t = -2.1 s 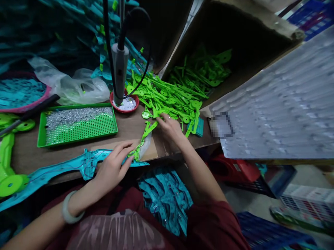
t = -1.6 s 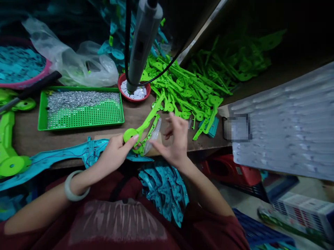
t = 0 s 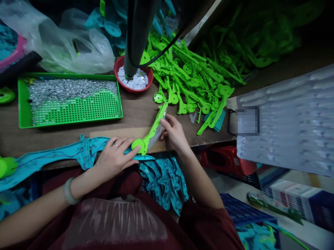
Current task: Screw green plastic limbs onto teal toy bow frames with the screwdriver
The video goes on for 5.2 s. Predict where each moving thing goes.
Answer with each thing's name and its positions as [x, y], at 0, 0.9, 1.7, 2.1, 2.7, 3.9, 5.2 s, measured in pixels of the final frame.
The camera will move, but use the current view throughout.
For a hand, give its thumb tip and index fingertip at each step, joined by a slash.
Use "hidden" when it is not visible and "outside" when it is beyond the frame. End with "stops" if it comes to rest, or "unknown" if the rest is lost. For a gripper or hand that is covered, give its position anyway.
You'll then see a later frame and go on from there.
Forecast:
grey electric screwdriver: [138, 31] [138, 31] [138, 31] [138, 31] [138, 31] [144, 10] [149, 57]
green plastic limb cover: [151, 132] [158, 129] [158, 133] [159, 129] [158, 127] [133, 134] [135, 131]
green limb half with clear insert: [155, 135] [159, 131] [157, 133] [158, 130] [158, 128] [91, 128] hidden
teal bow frame with wires: [85, 152] [88, 150] [85, 148] [87, 152] [89, 151] [88, 153] [97, 157]
left hand: [136, 160]/[139, 150] [145, 147]/[142, 145] [148, 135]/[146, 141] [147, 145]/[148, 138] [144, 147]/[147, 137] [102, 104]/[111, 106] [136, 158]/[145, 149]
right hand: [160, 119]/[161, 115] [152, 132]/[150, 127] [155, 138]/[153, 133] [153, 136]/[152, 131] [165, 103]/[161, 109] [71, 31]/[78, 15] [100, 59]/[111, 53]

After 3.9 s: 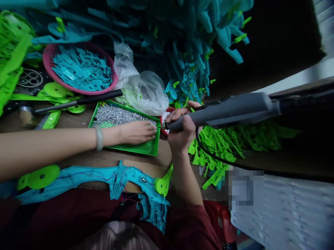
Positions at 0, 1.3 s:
grey electric screwdriver: [222, 113] [203, 127]
left hand: [145, 138]/[149, 140] [161, 202]/[168, 193]
right hand: [187, 116]/[190, 106] [181, 124]/[184, 119]

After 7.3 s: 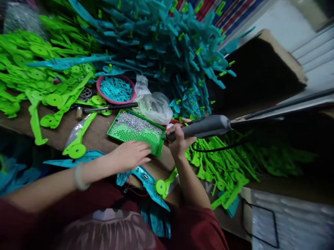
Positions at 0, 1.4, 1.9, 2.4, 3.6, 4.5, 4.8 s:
grey electric screwdriver: [201, 128] hidden hidden hidden [191, 129] [226, 185] [222, 185]
green plastic limb cover: [170, 180] [170, 180] [170, 180] [170, 180] [170, 171] stops
green limb half with clear insert: [173, 183] [173, 183] [173, 183] [173, 183] [172, 176] [175, 173] [173, 176]
teal bow frame with wires: [124, 175] [124, 175] [124, 175] [124, 175] [125, 166] [124, 167] [122, 168]
left hand: [148, 159]/[149, 152] [149, 148]/[150, 146] unknown

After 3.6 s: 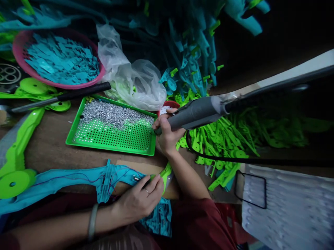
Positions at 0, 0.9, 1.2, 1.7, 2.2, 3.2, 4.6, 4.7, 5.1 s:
grey electric screwdriver: [192, 115] [250, 187] [234, 182] [235, 182] [196, 116] [214, 232] [223, 151] stops
right hand: [161, 117]/[168, 112] [202, 179]/[212, 170] [196, 185]/[204, 173] [203, 174]/[210, 159] [165, 118]/[171, 111] [187, 221]/[195, 203] [107, 204]/[109, 198] [108, 204]/[110, 199] [116, 216]/[112, 204]

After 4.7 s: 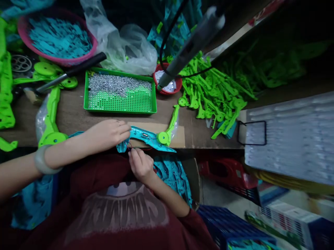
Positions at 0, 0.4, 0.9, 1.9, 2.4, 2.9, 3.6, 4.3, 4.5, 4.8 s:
teal bow frame with wires: [123, 140] [123, 140] [122, 139] [123, 133] [122, 133] [120, 131] stops
left hand: [126, 133]/[128, 135] [125, 138]/[128, 135] [129, 137]/[132, 137] [125, 144]/[130, 141] [125, 145]/[130, 140] [127, 145]/[129, 139] [127, 145]/[128, 139] [128, 144]/[130, 140] [128, 143]/[135, 135] [130, 145]/[128, 138]
right hand: [128, 152]/[129, 148] [136, 154]/[131, 146] [131, 161]/[124, 158] [134, 127]/[130, 128] [130, 128]/[129, 130] [130, 132]/[133, 133] [136, 129]/[133, 131] [132, 124]/[129, 126] stops

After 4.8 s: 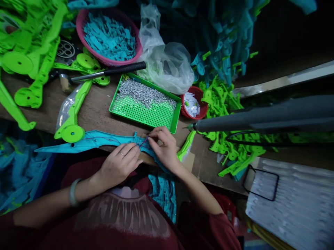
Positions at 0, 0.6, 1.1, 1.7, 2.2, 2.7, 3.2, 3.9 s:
left hand: [141, 159]/[141, 151] [138, 160]/[141, 156] [138, 157]/[145, 149] [138, 155]/[143, 148] [139, 159]/[143, 151] [136, 162]/[140, 155] [136, 160]/[139, 155] [119, 159]/[125, 149]
right hand: [151, 136]/[149, 140] [146, 143]/[143, 145] [157, 153]/[153, 150] [151, 150]/[149, 146] [152, 155]/[148, 148] [149, 155]/[139, 144] [168, 158]/[161, 155] [159, 162]/[152, 154]

